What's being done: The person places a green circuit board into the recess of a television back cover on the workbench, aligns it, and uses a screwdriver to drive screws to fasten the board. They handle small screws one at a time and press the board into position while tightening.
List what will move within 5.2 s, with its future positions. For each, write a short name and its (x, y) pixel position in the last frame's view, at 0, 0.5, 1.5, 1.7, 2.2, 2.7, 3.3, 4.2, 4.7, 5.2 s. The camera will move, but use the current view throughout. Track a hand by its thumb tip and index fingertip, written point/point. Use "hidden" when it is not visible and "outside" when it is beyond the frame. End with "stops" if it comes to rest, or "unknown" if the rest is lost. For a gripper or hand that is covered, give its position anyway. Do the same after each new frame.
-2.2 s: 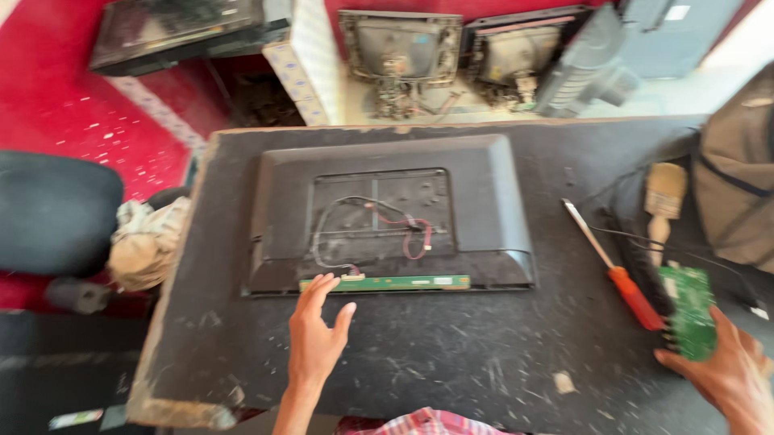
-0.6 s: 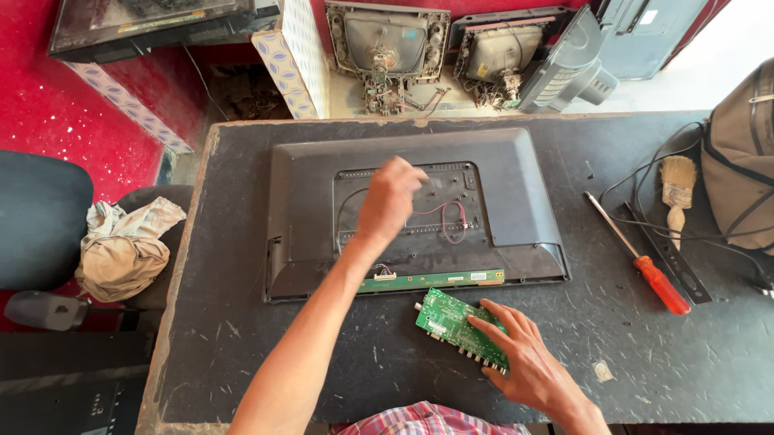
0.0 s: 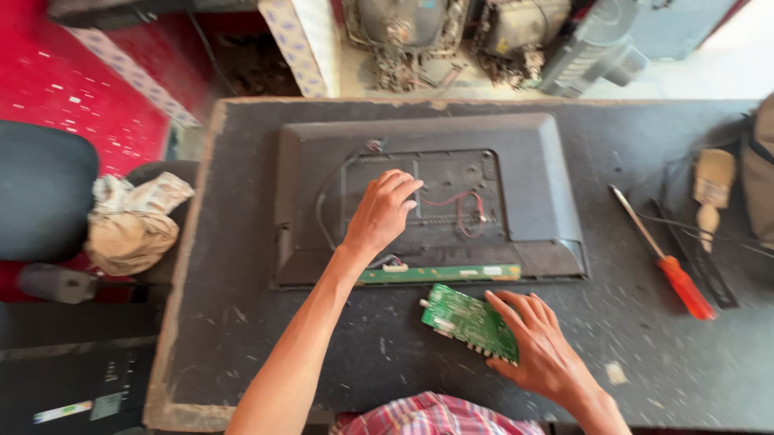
green main circuit board: (470, 324) (502, 337) (497, 327) stops
black perforated plastic strip: (698, 256) (698, 256) (717, 267) (748, 301) (500, 238) (419, 220) (425, 216) (427, 209) (429, 212) (435, 207)
thin red wire with plug: (464, 208) (432, 170) (443, 151) stops
left hand: (410, 204)/(417, 184) (423, 195)/(418, 194) (386, 213)/(383, 199) (353, 230)/(352, 216) (358, 238)/(357, 212) (368, 229)/(369, 214) (370, 218)/(372, 214) (370, 228)/(374, 209) (373, 227)/(374, 210) (375, 223)/(376, 208)
right hand: (492, 364)/(487, 289) (526, 368)/(534, 312) (733, 279)/(751, 276) (748, 307)/(761, 308) (543, 258)/(549, 240) (465, 220)/(461, 200) (482, 211)/(479, 194) (486, 207)/(485, 185) (487, 208)/(485, 193) (496, 203)/(494, 191)

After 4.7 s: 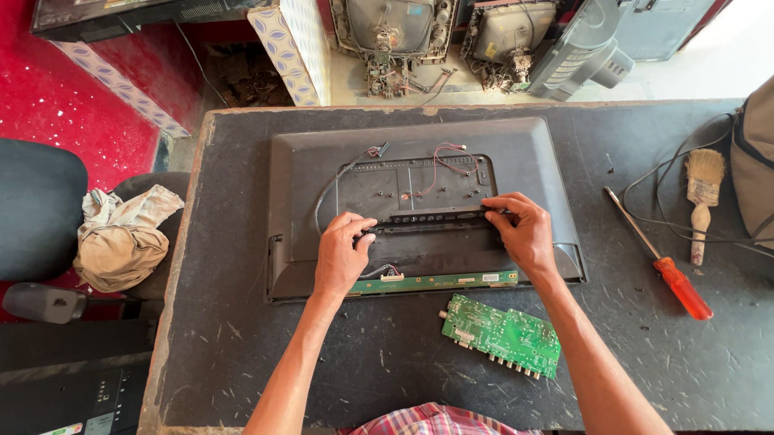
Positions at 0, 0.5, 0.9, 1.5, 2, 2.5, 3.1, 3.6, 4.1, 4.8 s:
black perforated plastic strip: (429, 220) (435, 216) (436, 217) (436, 221) (431, 220) (434, 221) (458, 190) (431, 208) stops
right hand: (487, 215)/(485, 200) (496, 210)/(494, 198) (502, 212)/(500, 200) (498, 210)/(496, 199) (494, 215)/(492, 204) (496, 213)/(495, 201) (512, 194)/(513, 181) (493, 201)/(492, 188) (493, 205)/(494, 191) (488, 209)/(490, 189)

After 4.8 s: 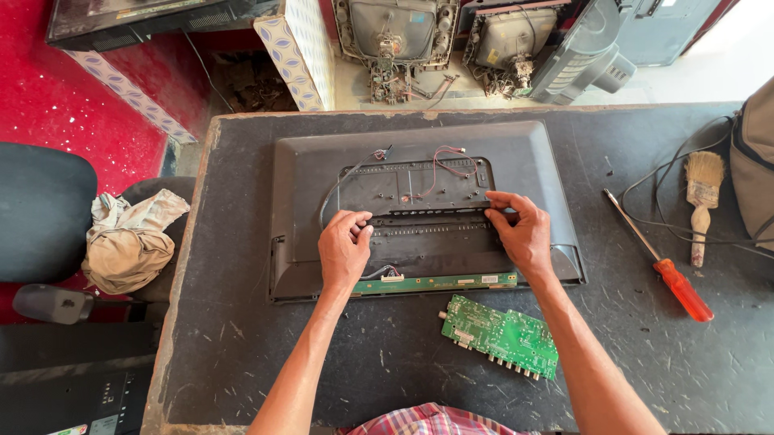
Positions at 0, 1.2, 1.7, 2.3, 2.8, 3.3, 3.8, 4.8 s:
green main circuit board: (501, 336) (501, 336) (499, 333) (465, 257) (442, 224) (436, 213) stops
black perforated plastic strip: (428, 214) (609, 245) (604, 237) stops
left hand: (370, 228)/(370, 215) (373, 257)/(378, 228) (397, 287)/(399, 258) (425, 303)/(406, 257) (396, 251)/(374, 205) (381, 230)/(358, 186) (398, 246)/(378, 190) (378, 242)/(369, 185)
right hand: (487, 210)/(488, 190) (635, 282)/(648, 274) (483, 366)/(480, 300) (488, 263)/(486, 226) (468, 229)/(465, 229) (456, 221)/(455, 236) (472, 221)/(487, 189) (471, 226)/(483, 195)

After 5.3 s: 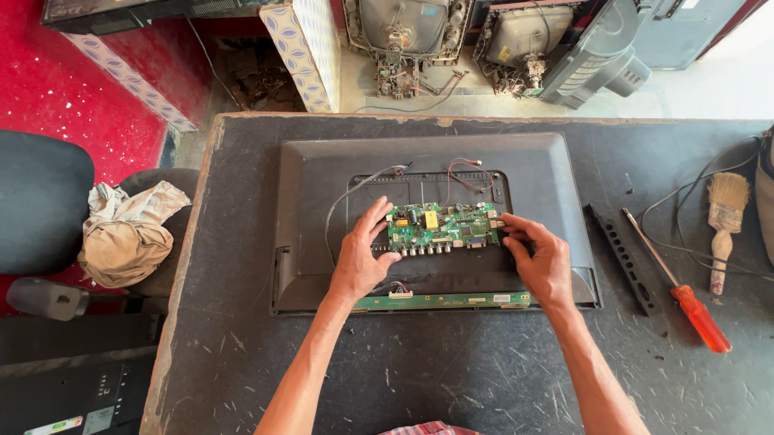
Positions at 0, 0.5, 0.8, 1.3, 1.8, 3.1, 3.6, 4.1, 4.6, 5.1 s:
red-handled screwdriver: (676, 284) (676, 284) (676, 284) (676, 284) (676, 284) (676, 284) (676, 284) (601, 288) (392, 373) (297, 362)
small black screw: hidden hidden hidden hidden hidden hidden hidden (313, 370) (315, 370) (301, 338)
left hand: (401, 258)/(384, 196) (397, 256)/(380, 197) (401, 257)/(381, 198) (402, 254)/(381, 195) (401, 253)/(380, 193) (281, 359)/(274, 335) (281, 369)/(266, 339) (306, 378)/(303, 364) (317, 377)/(318, 372) (295, 345)/(296, 336)
right hand: (506, 239)/(506, 214) (508, 232)/(509, 213) (507, 230)/(512, 212) (507, 225)/(515, 207) (508, 223)/(515, 208) (649, 313)/(650, 299) (651, 315)/(657, 301) (604, 339)/(623, 326) (460, 370)/(488, 353) (378, 351)/(402, 316)

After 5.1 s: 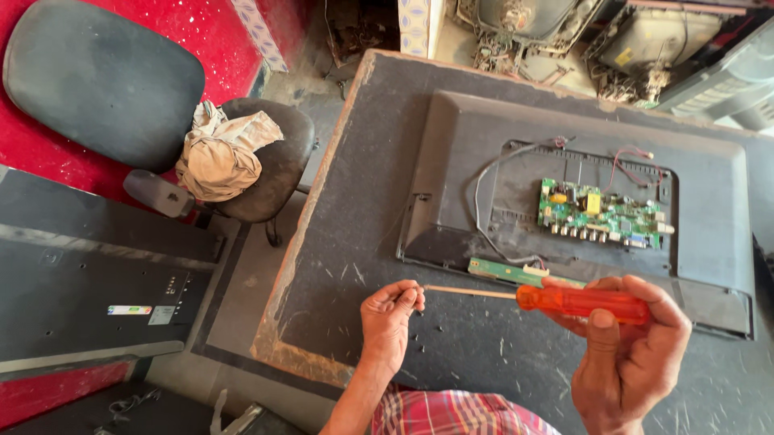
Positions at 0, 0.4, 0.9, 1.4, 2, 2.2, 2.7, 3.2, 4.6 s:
red-handled screwdriver: (538, 298) (520, 286) (512, 289) (503, 271) (466, 231) (461, 232) (448, 244) (412, 237) (387, 240)
small black screw: (422, 288) (417, 285) (418, 291) (417, 281) (401, 260) (400, 260) (403, 264) (396, 250) hidden
left hand: (414, 293)/(415, 285) (408, 287)/(411, 280) (411, 292)/(414, 289) (408, 282)/(412, 277) (395, 264)/(398, 257) (395, 268)/(396, 257) (403, 269)/(403, 258) (396, 254)/(398, 243) (397, 261)/(389, 248)
right hand: (604, 312)/(631, 285) (584, 298)/(611, 270) (576, 288)/(604, 258) (563, 261)/(581, 231) (504, 215)/(524, 177) (500, 217)/(522, 178) (472, 232)/(488, 197) (423, 229)/(424, 193) (393, 249)/(386, 189)

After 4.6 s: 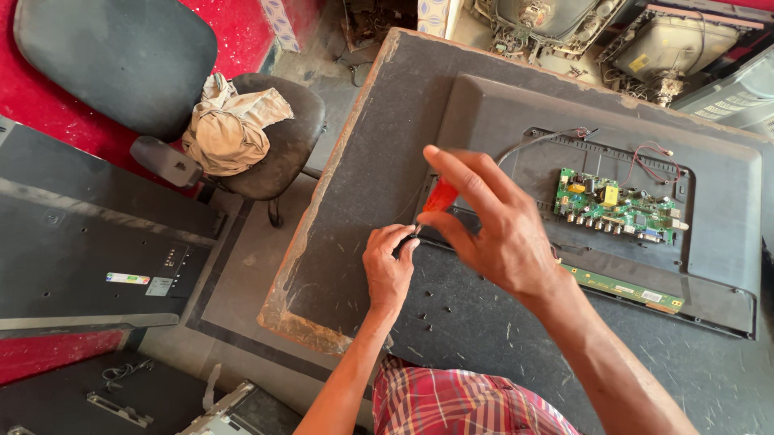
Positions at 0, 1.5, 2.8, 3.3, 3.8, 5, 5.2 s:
red-handled screwdriver: (437, 202) (431, 198) (433, 195) (433, 195) (467, 191) outside outside
small black screw: hidden hidden hidden hidden hidden (633, 358) (696, 378)
left hand: (417, 240)/(411, 226) (417, 240)/(413, 226) (419, 240)/(410, 220) (419, 240)/(411, 221) (414, 261)/(412, 245) (624, 353)/(624, 349) (680, 367)/(682, 367)
right hand: (431, 217)/(435, 153) (417, 216)/(425, 149) (423, 216)/(428, 150) (423, 216)/(430, 153) (453, 203)/(477, 148) outside outside

